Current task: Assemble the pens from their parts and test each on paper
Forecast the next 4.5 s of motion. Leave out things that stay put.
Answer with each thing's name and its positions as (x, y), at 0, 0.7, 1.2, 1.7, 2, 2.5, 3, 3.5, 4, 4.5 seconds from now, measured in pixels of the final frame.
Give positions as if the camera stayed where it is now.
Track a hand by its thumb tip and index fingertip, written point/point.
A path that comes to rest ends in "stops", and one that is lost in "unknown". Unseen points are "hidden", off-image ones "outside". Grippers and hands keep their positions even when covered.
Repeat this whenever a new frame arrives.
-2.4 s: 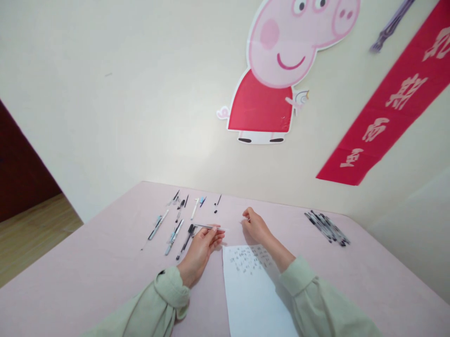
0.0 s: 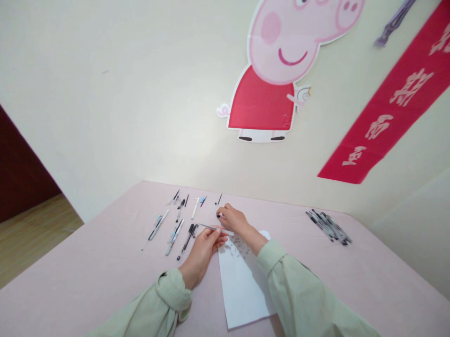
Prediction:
small black pen end cap: (218, 216) (238, 234) (236, 240) (238, 235) (238, 233) (238, 233) (237, 233) stops
right hand: (222, 218)/(217, 216) (239, 237)/(240, 235) (234, 241)/(238, 238) (236, 237)/(230, 232) (237, 236)/(234, 233) (235, 235)/(235, 234) (236, 234)/(234, 234) (237, 232)/(236, 240) (233, 236)/(237, 243) (236, 233)/(235, 246)

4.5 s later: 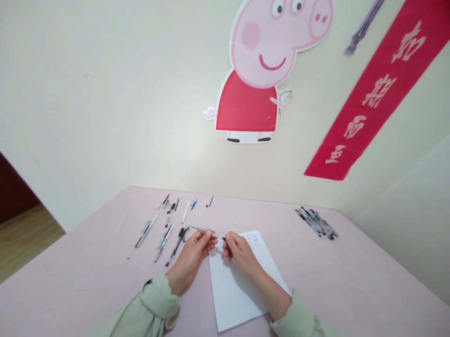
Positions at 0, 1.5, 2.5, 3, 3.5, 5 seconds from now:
clear pen with black ink: (207, 233) (207, 233) (213, 232) (213, 233) (220, 234) (260, 251)
small black pen end cap: (224, 238) (223, 237) (228, 236) (228, 237) (238, 238) (274, 249)
left hand: (213, 233)/(213, 234) (212, 232)/(213, 234) (205, 227)/(209, 229) (205, 227)/(208, 231) (211, 232)/(218, 238) (236, 296)/(242, 280)
right hand: (226, 234)/(225, 248) (224, 238)/(226, 245) (228, 235)/(229, 247) (229, 234)/(231, 246) (225, 238)/(223, 230) (247, 248)/(246, 253)

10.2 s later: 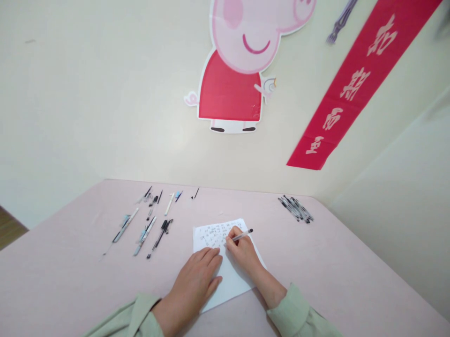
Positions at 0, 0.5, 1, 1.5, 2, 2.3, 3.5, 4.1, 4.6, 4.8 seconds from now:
clear pen with black ink: (239, 237) (239, 236) (239, 236) (240, 236) (244, 234) (246, 238) (220, 254) (237, 232) (229, 233) (227, 233)
small black pen end cap: (251, 230) (251, 230) (251, 230) (251, 229) (257, 227) (253, 247) (224, 270) (252, 232) (247, 225) (246, 226)
left hand: (216, 276)/(223, 261) (216, 276)/(223, 261) (216, 276)/(222, 261) (216, 277)/(223, 261) (216, 276)/(223, 261) (216, 276)/(223, 262) (206, 236)/(204, 236) (207, 238)/(207, 238) (210, 243)/(213, 242) (213, 243)/(216, 248)
right hand: (229, 239)/(230, 243) (230, 239)/(230, 244) (230, 239)/(231, 242) (231, 240)/(231, 243) (234, 234)/(236, 239) (236, 227)/(231, 229) (207, 237)/(204, 239) (223, 222)/(219, 227) (218, 226)/(219, 237) (219, 225)/(217, 237)

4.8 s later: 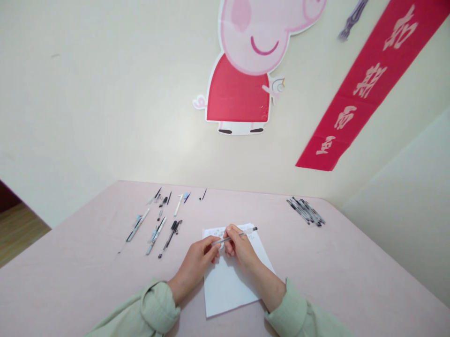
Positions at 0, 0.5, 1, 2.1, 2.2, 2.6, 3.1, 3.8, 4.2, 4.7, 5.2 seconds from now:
clear pen with black ink: (236, 235) (236, 236) (231, 236) (296, 222) (296, 221) (297, 211) (296, 210) hidden hidden hidden hidden
left hand: (222, 245)/(225, 250) (223, 248)/(221, 261) (219, 243)/(220, 249) (219, 240)/(218, 243) (220, 241)/(218, 244) (220, 241)/(219, 245) (219, 242)/(218, 244) (219, 242)/(220, 248) (218, 243)/(220, 249) (207, 226)/(209, 224) (202, 201)/(199, 199)
right hand: (228, 227)/(226, 239) (227, 231)/(226, 243) (228, 226)/(222, 235) (304, 230)/(301, 226) (302, 228)/(301, 226) (303, 219)/(302, 220) (298, 215)/(301, 217) (303, 217)/(301, 218) (248, 223)/(243, 223) (219, 230)/(213, 231) (219, 230)/(213, 231)

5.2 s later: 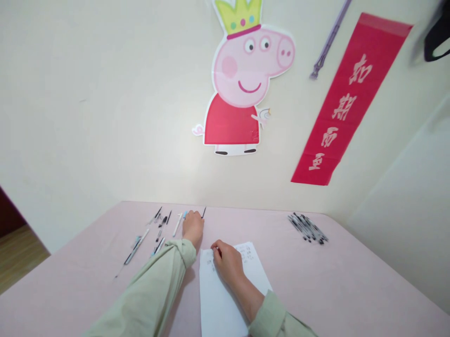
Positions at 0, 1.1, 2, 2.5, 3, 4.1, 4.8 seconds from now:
thin black ink refill: (204, 213) (211, 213) (222, 238) (222, 233) (223, 233) (232, 237) (242, 235)
empty clear pen barrel: hidden (210, 218) hidden hidden (212, 230) (216, 234) (213, 232)
left hand: (201, 220)/(199, 217) (207, 220)/(207, 219) (212, 243)/(211, 245) (211, 238)/(213, 237) (209, 228)/(211, 229) (208, 243)/(207, 241) (202, 239)/(205, 240)
right hand: (217, 250)/(212, 251) (218, 249)/(213, 250) (233, 262)/(231, 253) (243, 263)/(240, 250) (246, 271)/(240, 257) (242, 236)/(238, 238) (253, 237)/(247, 238)

